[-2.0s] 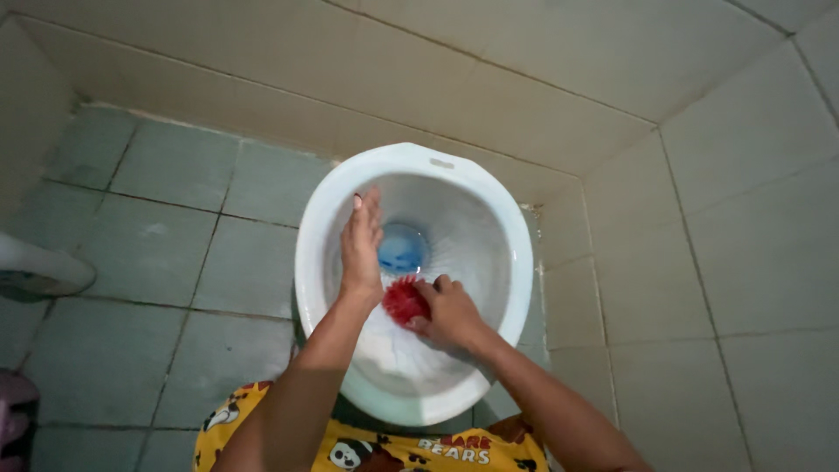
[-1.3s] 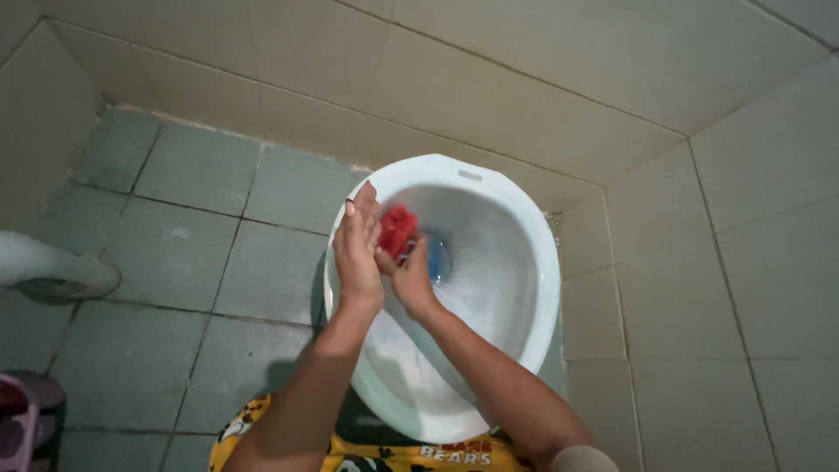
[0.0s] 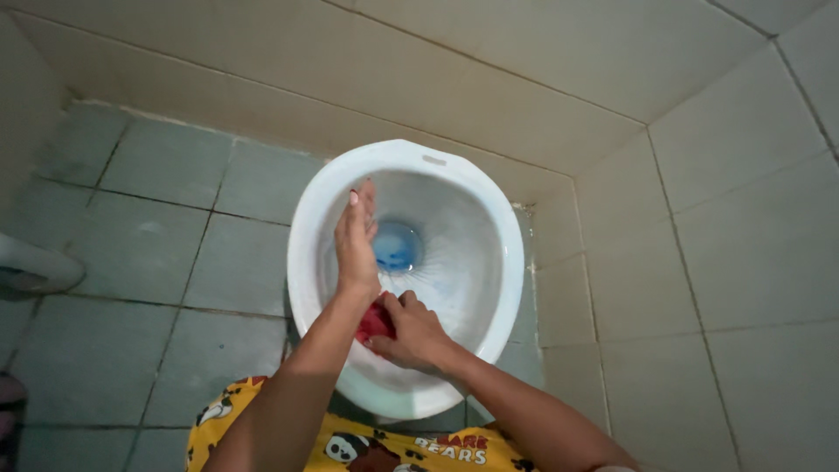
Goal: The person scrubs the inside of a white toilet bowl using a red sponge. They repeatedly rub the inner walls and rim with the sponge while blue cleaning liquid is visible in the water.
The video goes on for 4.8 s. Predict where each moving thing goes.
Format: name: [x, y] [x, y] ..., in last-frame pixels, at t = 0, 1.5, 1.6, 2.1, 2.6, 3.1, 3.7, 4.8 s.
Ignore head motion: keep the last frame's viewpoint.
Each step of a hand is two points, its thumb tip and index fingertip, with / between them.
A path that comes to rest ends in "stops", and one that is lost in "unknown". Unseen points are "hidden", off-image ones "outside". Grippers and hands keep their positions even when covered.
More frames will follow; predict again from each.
red scrub brush: [375, 324] [436, 268] [434, 279] [382, 323] [359, 262] [376, 219] [371, 287] [395, 207]
left hand: [351, 199]/[368, 183] [359, 205]/[376, 196] [351, 200]/[370, 189] [320, 193]/[346, 179] [313, 198]/[339, 180] [316, 198]/[343, 182] [333, 202]/[354, 185] [344, 225]/[359, 230]
right hand: [371, 347]/[381, 296] [446, 281]/[437, 254] [438, 303]/[440, 268] [396, 352]/[390, 301] [350, 291]/[361, 268] [361, 224]/[372, 223] [351, 313]/[366, 283] [415, 224]/[406, 217]

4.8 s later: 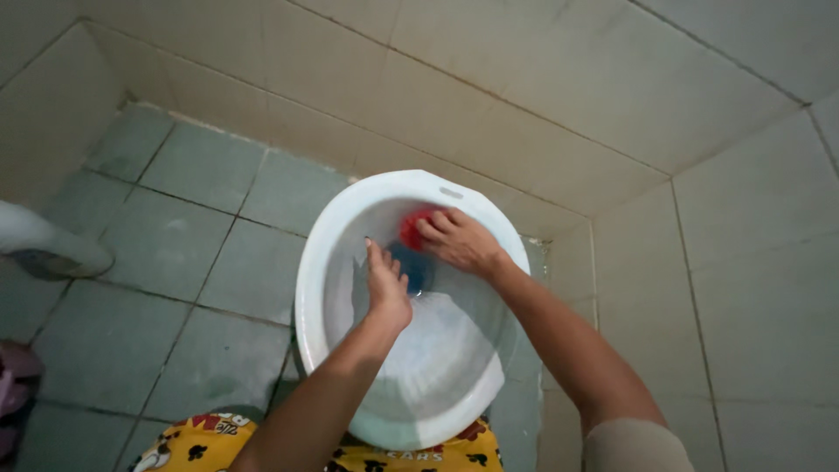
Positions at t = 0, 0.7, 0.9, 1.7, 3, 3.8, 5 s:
red scrub brush: [418, 229] [375, 231] [403, 223] [426, 324] [430, 232] [382, 293] [452, 233]
left hand: [367, 242]/[380, 248] [341, 274]/[350, 274] [347, 264]/[361, 267] [391, 248]/[403, 249] [357, 227]/[377, 206] [351, 232]/[380, 220] [397, 248]/[414, 245]
right hand: [436, 249]/[427, 240] [406, 241]/[388, 244] [426, 242]/[411, 232] [417, 352]/[433, 316] [447, 224]/[426, 219] [365, 315]/[373, 307] [467, 256]/[458, 247]

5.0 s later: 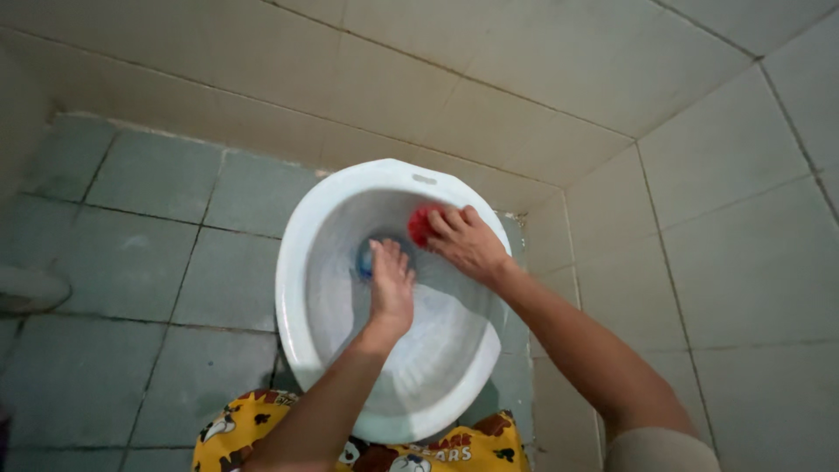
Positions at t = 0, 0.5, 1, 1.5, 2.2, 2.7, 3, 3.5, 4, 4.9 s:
red scrub brush: [425, 226] [380, 220] [423, 268] [378, 323] [372, 226] [424, 219] [403, 212] [351, 254] [383, 367] [445, 229]
left hand: [371, 247]/[389, 241] [351, 244]/[366, 240] [361, 245]/[380, 240] [331, 228]/[362, 216] [312, 227]/[338, 206] [310, 223]/[337, 203] [307, 221]/[332, 200] [293, 220]/[313, 196] [352, 240]/[369, 229] [387, 241]/[402, 240]
right hand: [442, 248]/[432, 239] [408, 234]/[394, 225] [439, 284]/[427, 260] [386, 348]/[394, 298] [354, 247]/[394, 224] [403, 213]/[435, 235] [383, 211]/[421, 228] [340, 280]/[357, 252] [383, 387]/[384, 336] [459, 246]/[440, 223]

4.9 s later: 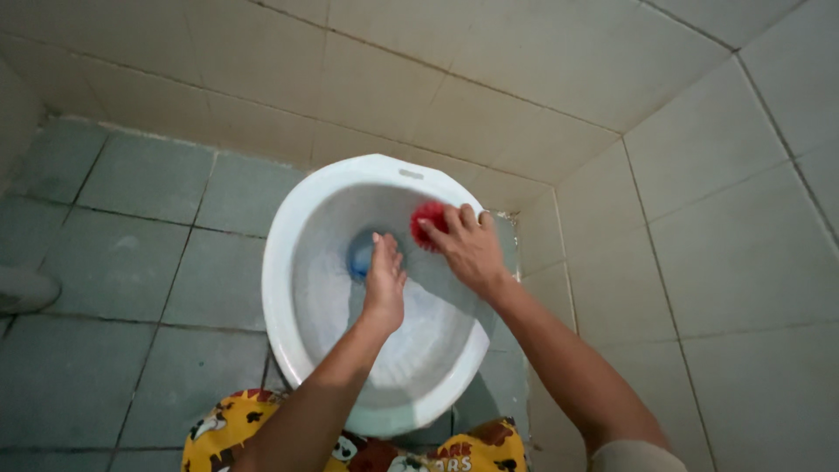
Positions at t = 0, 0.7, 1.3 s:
red scrub brush: [430, 226] [376, 209] [431, 276]
left hand: [373, 239]/[390, 238] [339, 234]/[353, 234] [358, 240]/[383, 237]
right hand: [445, 242]/[425, 220] [395, 222]/[370, 213] [443, 292]/[432, 257]

